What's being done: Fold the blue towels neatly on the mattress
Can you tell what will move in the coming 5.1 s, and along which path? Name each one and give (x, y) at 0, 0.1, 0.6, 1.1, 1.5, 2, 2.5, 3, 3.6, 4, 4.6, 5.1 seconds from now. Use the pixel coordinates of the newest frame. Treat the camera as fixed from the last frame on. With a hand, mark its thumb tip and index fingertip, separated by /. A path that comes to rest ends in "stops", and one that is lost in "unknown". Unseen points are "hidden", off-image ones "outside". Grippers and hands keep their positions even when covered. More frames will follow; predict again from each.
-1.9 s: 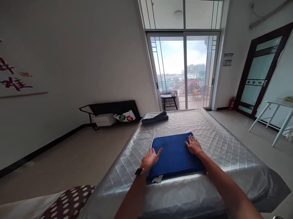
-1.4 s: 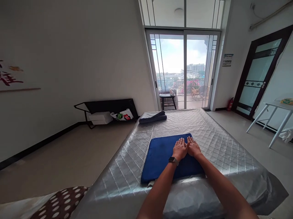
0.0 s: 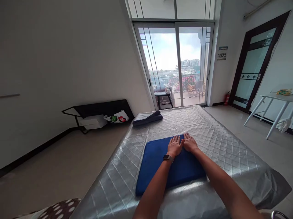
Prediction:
left hand: (183, 140)/(180, 136) (174, 141)/(171, 137) (156, 143)/(151, 141) (162, 142)/(157, 138) (190, 147)/(186, 140) (155, 154)/(148, 150) (153, 156)/(147, 152) (183, 139)/(180, 136) (156, 143)/(150, 140) (156, 142)/(150, 140) (177, 145)/(173, 140) (154, 149)/(148, 146)
right hand: (182, 139)/(183, 133) (181, 138)/(183, 133) (182, 138)/(184, 133) (185, 148)/(187, 140) (187, 149)/(187, 141) (185, 148)/(187, 140) (180, 137)/(182, 132) (181, 139)/(182, 133) (181, 138)/(184, 132) (182, 141)/(185, 135) (182, 141)/(185, 135) (183, 143)/(185, 137)

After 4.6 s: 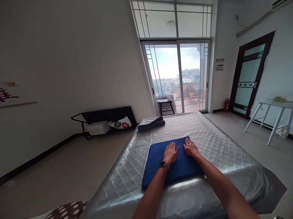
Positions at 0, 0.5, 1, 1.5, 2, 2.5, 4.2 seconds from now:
left hand: (178, 147)/(174, 143) (158, 152)/(152, 149) (184, 149)/(180, 144) (163, 159)/(158, 154) (162, 160)/(156, 155) (190, 156)/(186, 150) unknown
right hand: (183, 144)/(185, 138) (184, 146)/(186, 140) (185, 149)/(186, 143) (185, 149)/(186, 143) (186, 155)/(189, 147) (188, 157)/(188, 148) (200, 162)/(198, 160)

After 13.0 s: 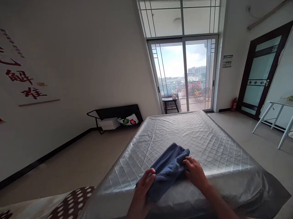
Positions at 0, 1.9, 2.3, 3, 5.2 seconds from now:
gray-blue terry towel: (168, 169) (163, 183) (175, 190) (180, 185) (166, 123)
right hand: (187, 170)/(181, 162) (218, 144)/(219, 140) (197, 157)/(196, 148) (184, 172)/(179, 165) (222, 109)/(222, 111)

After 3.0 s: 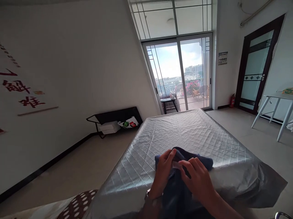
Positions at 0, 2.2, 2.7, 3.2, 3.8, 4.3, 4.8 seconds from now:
gray-blue terry towel: (179, 179) (163, 122) (173, 144) (174, 149) (171, 152) (175, 156) (174, 155)
left hand: (177, 149)/(176, 157) (116, 129)/(114, 128) unknown
right hand: (182, 166)/(177, 160) (216, 105)/(217, 107) (213, 144)/(214, 146) (220, 151)/(218, 153) (196, 139)/(194, 140) (189, 135)/(189, 132) (192, 134)/(191, 131)

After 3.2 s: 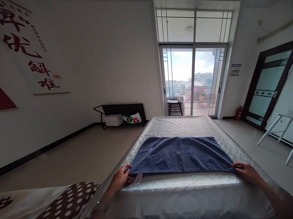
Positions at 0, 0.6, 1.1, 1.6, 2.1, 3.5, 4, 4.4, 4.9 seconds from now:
gray-blue terry towel: (181, 155) (178, 158) (180, 162) (180, 161) (179, 160) stops
left hand: (129, 167)/(131, 168) (137, 152)/(139, 150) (150, 144)/(151, 141) (149, 141)/(148, 140) (144, 142)/(146, 138) unknown
right hand: (233, 167)/(230, 167) (207, 148)/(204, 148) (198, 143)/(197, 139) (200, 142)/(199, 139) (202, 142)/(201, 139) (170, 145)/(170, 141) (183, 143)/(183, 139) (198, 141)/(199, 137) (209, 141)/(209, 137)

